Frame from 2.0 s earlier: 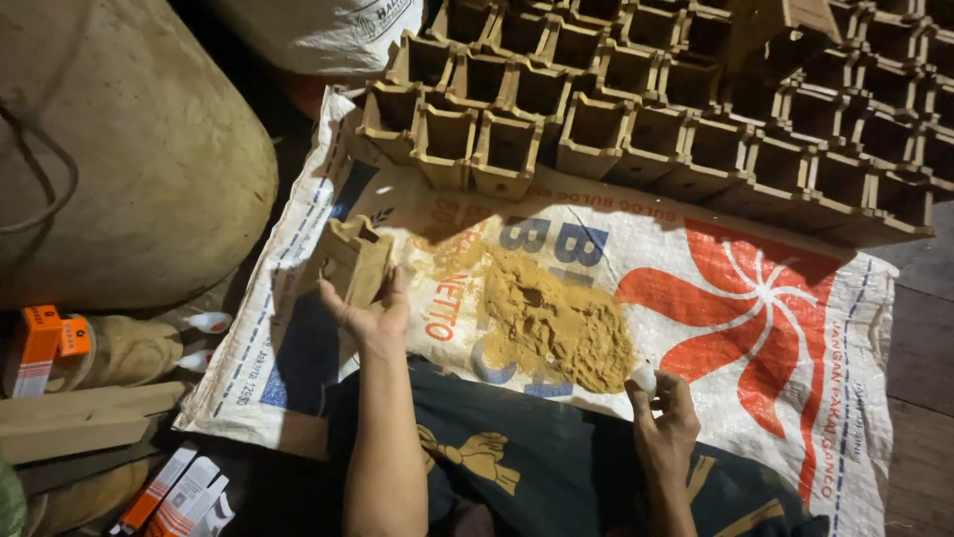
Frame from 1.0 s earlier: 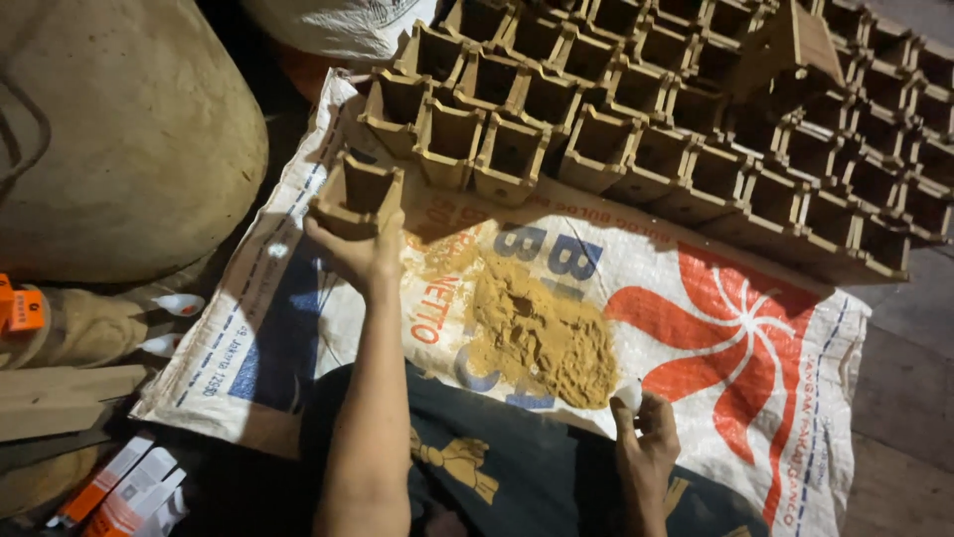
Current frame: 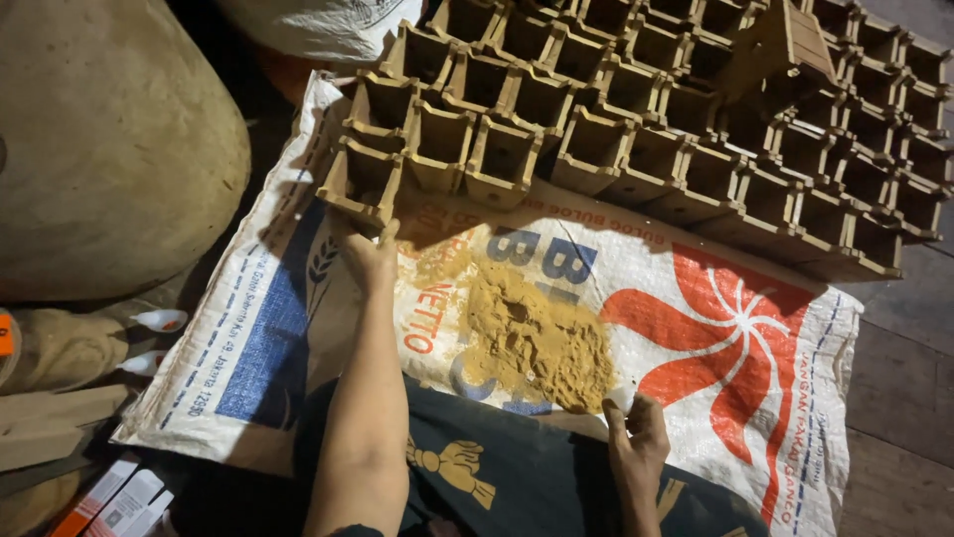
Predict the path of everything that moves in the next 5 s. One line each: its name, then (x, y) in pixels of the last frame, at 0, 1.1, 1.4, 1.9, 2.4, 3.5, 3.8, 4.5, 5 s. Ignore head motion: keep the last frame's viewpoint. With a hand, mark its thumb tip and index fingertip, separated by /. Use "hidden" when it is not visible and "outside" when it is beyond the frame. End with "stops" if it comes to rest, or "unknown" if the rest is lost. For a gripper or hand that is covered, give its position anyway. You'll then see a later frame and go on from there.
small wooden birdhouse-shaped box: (361, 185) (356, 182) (363, 177) (360, 184) (535, 235) (557, 193) stops
small wooden birdhouse-shaped box: (778, 57) (778, 57) (778, 57) (778, 57) (778, 57) (778, 57) (778, 57) (791, 71) (773, 94)
small white glue bottle: (622, 400) (646, 410) (654, 411) (653, 415) (651, 409) (647, 404) (645, 405) (656, 397) (667, 400)
left hand: (394, 227)/(337, 208) (391, 222)/(351, 218) (396, 226)/(337, 196) (400, 221)/(332, 207) (564, 274)/(526, 215) (579, 230)/(512, 220) (575, 246)/(519, 226) (759, 142)/(766, 97) (751, 73)/(759, 69)
right hand: (608, 408)/(625, 399) (634, 418)/(648, 409) (642, 413)/(657, 410) (646, 419)/(666, 412) (643, 411)/(660, 405) (640, 408)/(655, 402) (637, 411)/(657, 402) (649, 384)/(654, 391) (661, 389)/(667, 395)

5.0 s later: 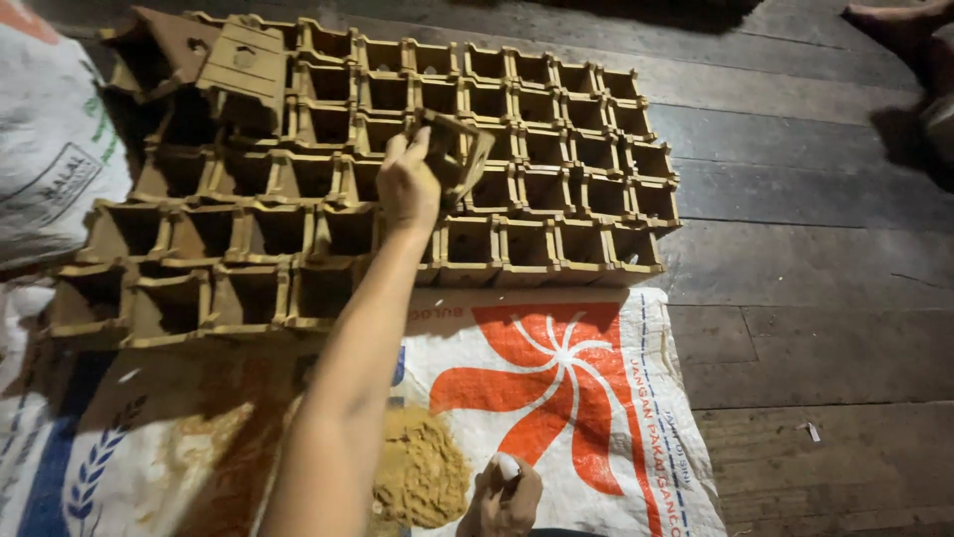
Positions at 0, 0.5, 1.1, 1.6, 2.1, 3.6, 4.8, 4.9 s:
small wooden birdhouse-shaped box: (324, 300) (324, 300) (324, 300) (324, 300) (307, 319) (272, 336) stops
small wooden birdhouse-shaped box: (449, 155) (300, 450) outside outside (274, 535) (281, 495) (325, 523) (328, 520)
left hand: (420, 143)/(429, 135) (200, 493)/(231, 447) outside outside/(275, 514) (273, 533)/(284, 509) (255, 490)/(253, 474) (311, 511)/(317, 534) (315, 512)/(318, 532)
right hand: (493, 462)/(504, 463) (509, 510)/(550, 481) outside/(423, 490) (315, 388)/(313, 343) (312, 352)/(311, 356) (407, 454)/(405, 442) (375, 500)/(390, 477) (372, 507)/(389, 480)

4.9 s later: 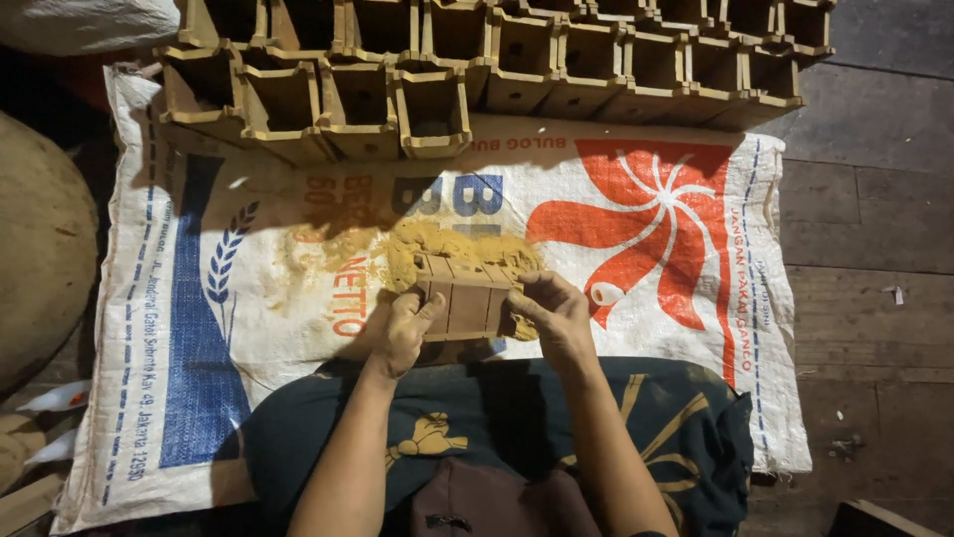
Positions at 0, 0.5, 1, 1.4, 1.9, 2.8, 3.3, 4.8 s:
right hand: (506, 298)/(519, 280) (510, 299)/(519, 287) (512, 292)/(522, 262) (515, 303)/(520, 307) (501, 305)/(515, 290) (528, 273)/(528, 267) (538, 288)/(542, 287) (536, 279)/(528, 271)

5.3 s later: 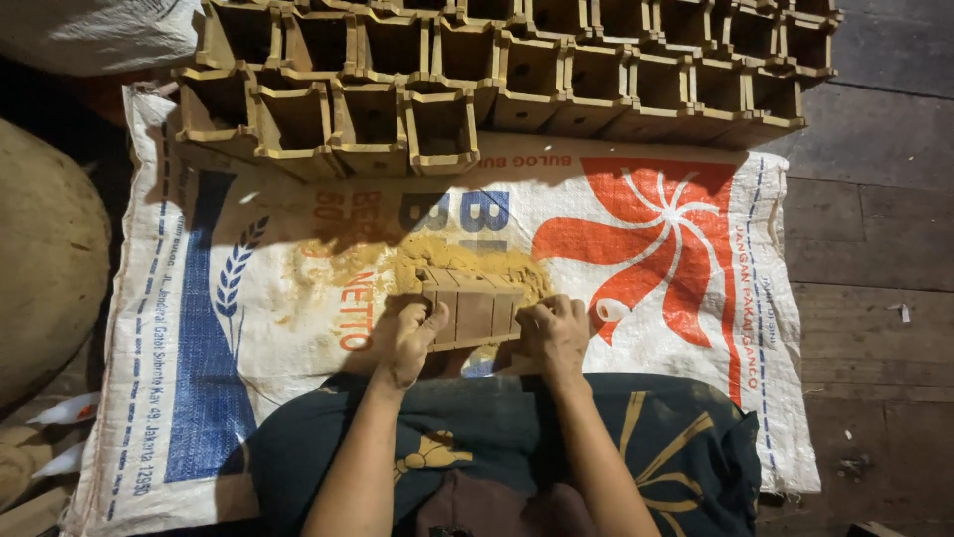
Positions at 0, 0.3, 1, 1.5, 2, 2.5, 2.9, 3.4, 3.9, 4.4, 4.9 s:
left hand: (448, 310)/(435, 338) (470, 330)/(459, 322) (484, 331)/(463, 337) (477, 331)/(453, 339) (451, 308)/(438, 334) (443, 310)/(463, 293) (432, 304)/(463, 294) (440, 317)/(459, 309) (434, 319)/(448, 297) (434, 325)/(439, 306) (441, 307)/(478, 299)
right hand: (521, 314)/(525, 317) (539, 291)/(544, 293) (468, 337)/(477, 290) (467, 332)/(467, 294) (520, 331)/(525, 329) (468, 306)/(475, 296) (455, 331)/(463, 289) (457, 335)/(470, 290) (454, 343)/(450, 305) (530, 329)/(530, 329) (457, 299)/(467, 302)

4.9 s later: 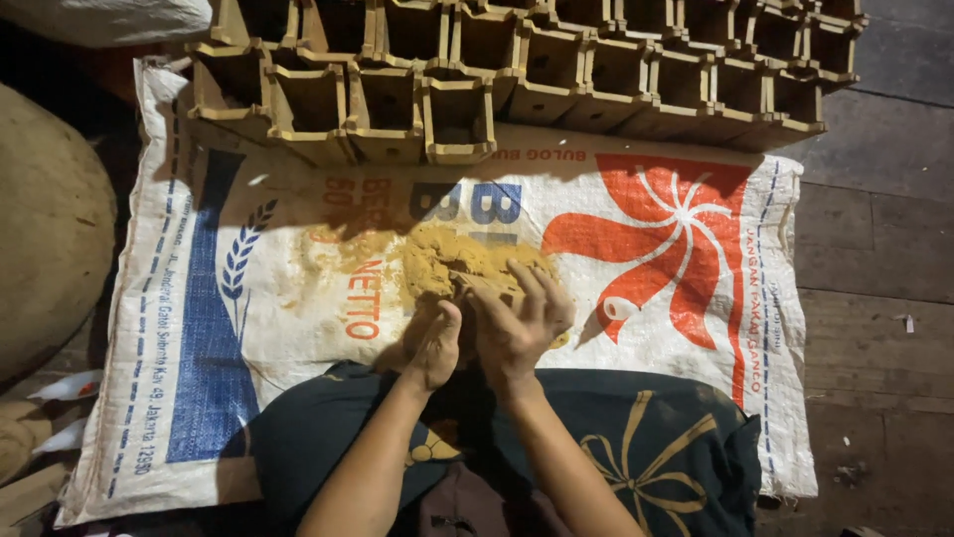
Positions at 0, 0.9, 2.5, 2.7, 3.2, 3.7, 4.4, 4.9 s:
left hand: (446, 293)/(481, 287) (428, 300)/(464, 289) (420, 314)/(426, 289) (415, 311)/(419, 287) (408, 307)/(424, 298) (418, 309)/(429, 296) (420, 318)/(442, 324) (433, 311)/(442, 310)
right hand: (465, 285)/(475, 289) (449, 330)/(456, 285) (486, 320)/(496, 279) (493, 330)/(494, 294) (523, 330)/(521, 303) (539, 315)/(538, 309) (512, 313)/(526, 290) (519, 300)/(529, 288)

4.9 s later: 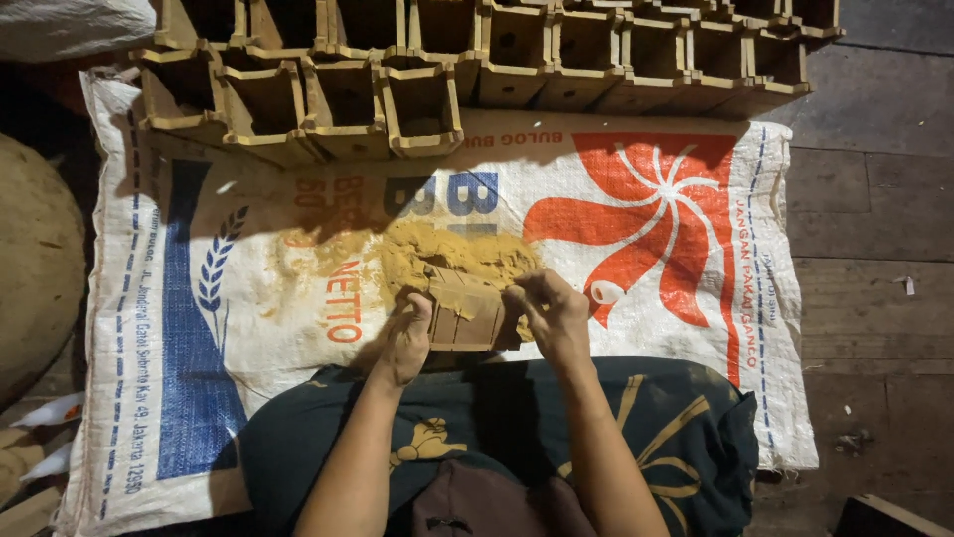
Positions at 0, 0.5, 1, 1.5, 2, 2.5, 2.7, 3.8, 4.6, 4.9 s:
right hand: (504, 295)/(513, 282) (522, 320)/(525, 307) (523, 300)/(530, 296) (507, 305)/(519, 283) (519, 319)/(522, 312) (523, 300)/(527, 296) (505, 310)/(516, 298) (507, 297)/(519, 281) (534, 292)/(542, 298) (496, 304)/(498, 301)

